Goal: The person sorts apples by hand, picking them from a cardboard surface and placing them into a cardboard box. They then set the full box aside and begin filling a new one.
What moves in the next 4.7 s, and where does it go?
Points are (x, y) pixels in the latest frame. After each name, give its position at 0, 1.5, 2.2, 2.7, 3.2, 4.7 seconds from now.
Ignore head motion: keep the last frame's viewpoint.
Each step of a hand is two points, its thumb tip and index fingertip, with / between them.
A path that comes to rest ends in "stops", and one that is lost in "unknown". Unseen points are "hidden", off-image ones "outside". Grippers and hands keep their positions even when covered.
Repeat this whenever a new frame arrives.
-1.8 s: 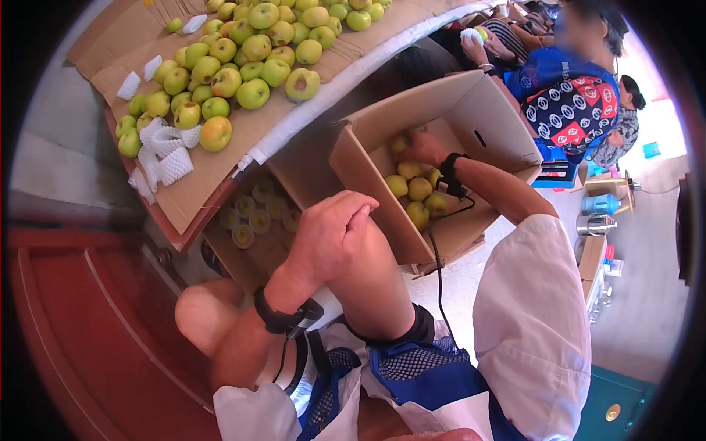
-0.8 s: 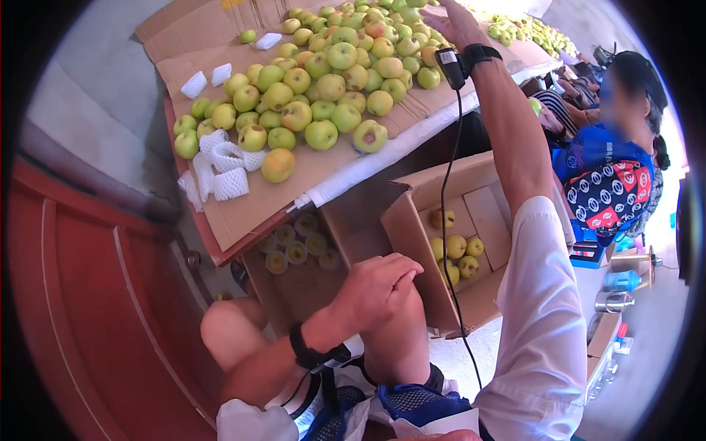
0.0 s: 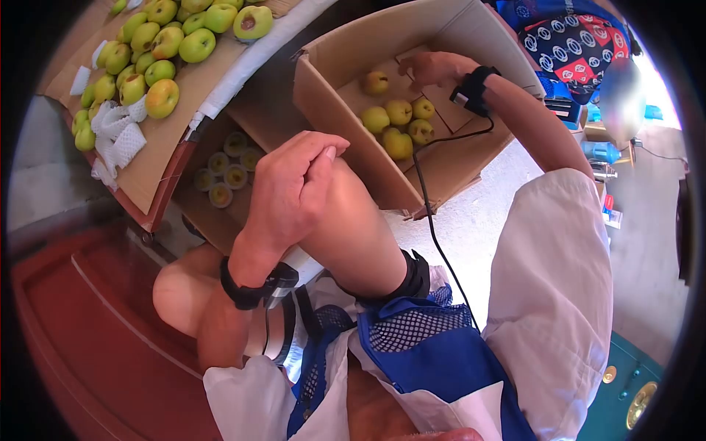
handful of green apples: (376, 83) (411, 102) (402, 100) (342, 18) (167, 4) hidden
right hand: (411, 94)/(402, 71) (394, 93)/(397, 97) (393, 104)/(397, 97) (351, 17)/outside (159, 20)/outside (383, 137)/(372, 107)

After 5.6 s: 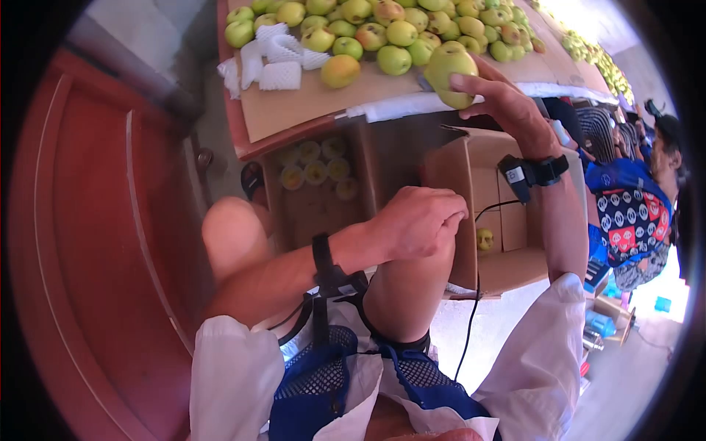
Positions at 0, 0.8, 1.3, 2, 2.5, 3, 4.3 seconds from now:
handful of green apples: (452, 74) (288, 78) (307, 106) hidden hidden hidden hidden
handful of green apples: hidden hidden hidden hidden (480, 239) (463, 237) (506, 147)
left hand: (454, 218)/(458, 217) (449, 217)/(450, 218) (448, 221)/(448, 220) (447, 218)/(456, 214) (470, 237)/(486, 221) (467, 233)/(479, 225) (464, 231)/(466, 224)
right hand: (456, 75)/(444, 60) (310, 85)/(270, 75) (326, 88)/(281, 81) (458, 75)/(432, 71) (488, 243)/(476, 218) (469, 258)/(457, 227) (508, 160)/(499, 136)

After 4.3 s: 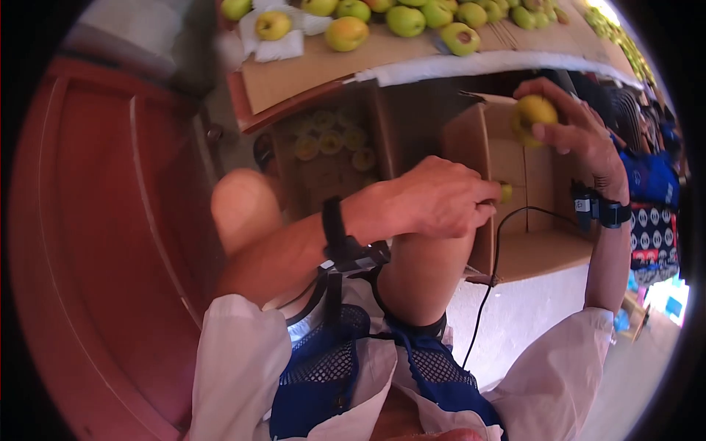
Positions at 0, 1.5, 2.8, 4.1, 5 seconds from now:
handful of green apples: (534, 118) (388, 41) stops
green apple: hidden (494, 166) (526, 40) hidden hidden
right hand: (537, 133)/(526, 105) (494, 185)/(493, 151) (514, 26)/(516, 30) (462, 195)/(463, 175) (453, 184)/(464, 173)

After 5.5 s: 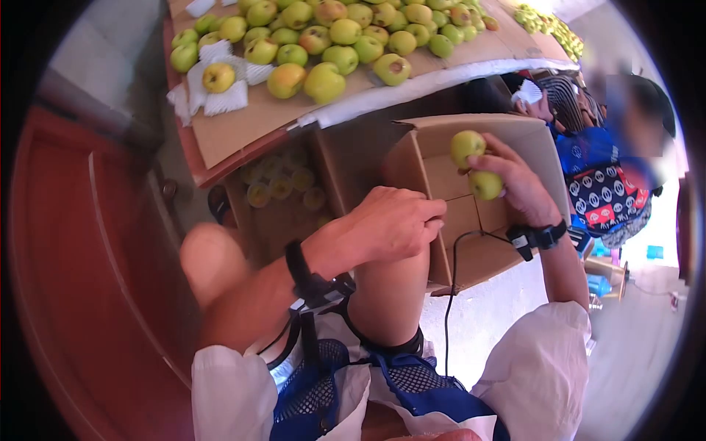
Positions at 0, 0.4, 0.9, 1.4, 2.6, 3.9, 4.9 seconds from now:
pair of green apples: (477, 164) (398, 90) (384, 92) (436, 52) hidden hidden hidden
large yellow-green apple: (449, 235) (449, 235) (449, 235) (449, 235) (449, 235) (445, 160) (390, 190)
left hand: (434, 225)/(431, 221) (429, 223)/(429, 220) (427, 223)/(429, 222) (430, 224)/(430, 220) (435, 220)/(429, 220) (429, 199)/(419, 169) (375, 149)/(378, 141)
right hand: (473, 156)/(462, 141) (388, 93)/(392, 61) (371, 90)/(383, 64) (438, 39)/(428, 44) (441, 205)/(437, 189) (443, 180)/(446, 132) (526, 245)/(511, 236)

